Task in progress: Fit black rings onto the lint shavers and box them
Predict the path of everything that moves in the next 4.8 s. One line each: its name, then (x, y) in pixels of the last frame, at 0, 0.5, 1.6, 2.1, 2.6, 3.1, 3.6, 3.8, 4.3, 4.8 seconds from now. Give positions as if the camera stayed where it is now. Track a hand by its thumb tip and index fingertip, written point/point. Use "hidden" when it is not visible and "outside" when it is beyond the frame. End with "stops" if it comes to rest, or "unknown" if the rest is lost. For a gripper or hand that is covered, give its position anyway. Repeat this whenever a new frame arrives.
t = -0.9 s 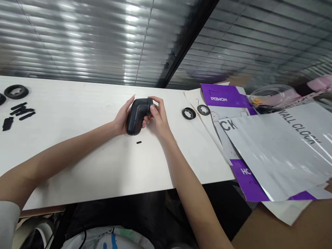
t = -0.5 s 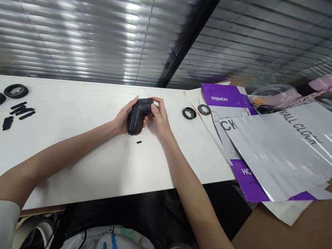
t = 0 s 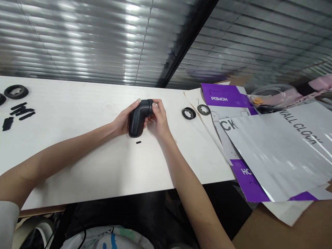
left hand: (139, 96)/(148, 113) (139, 96)/(149, 112) (138, 94)/(148, 111) (138, 95)/(147, 112) (142, 96)/(149, 117) (137, 99)/(148, 113) (136, 100)/(148, 111) (134, 98)/(146, 109) (134, 98)/(143, 109) (134, 98)/(142, 109)
right hand: (153, 102)/(149, 104) (156, 98)/(148, 104) (155, 106)/(150, 97) (149, 119)/(151, 97) (153, 123)/(164, 92) (145, 120)/(148, 97) (144, 118)/(148, 97) (144, 116)/(150, 101) (143, 113)/(147, 114) (143, 114)/(149, 116)

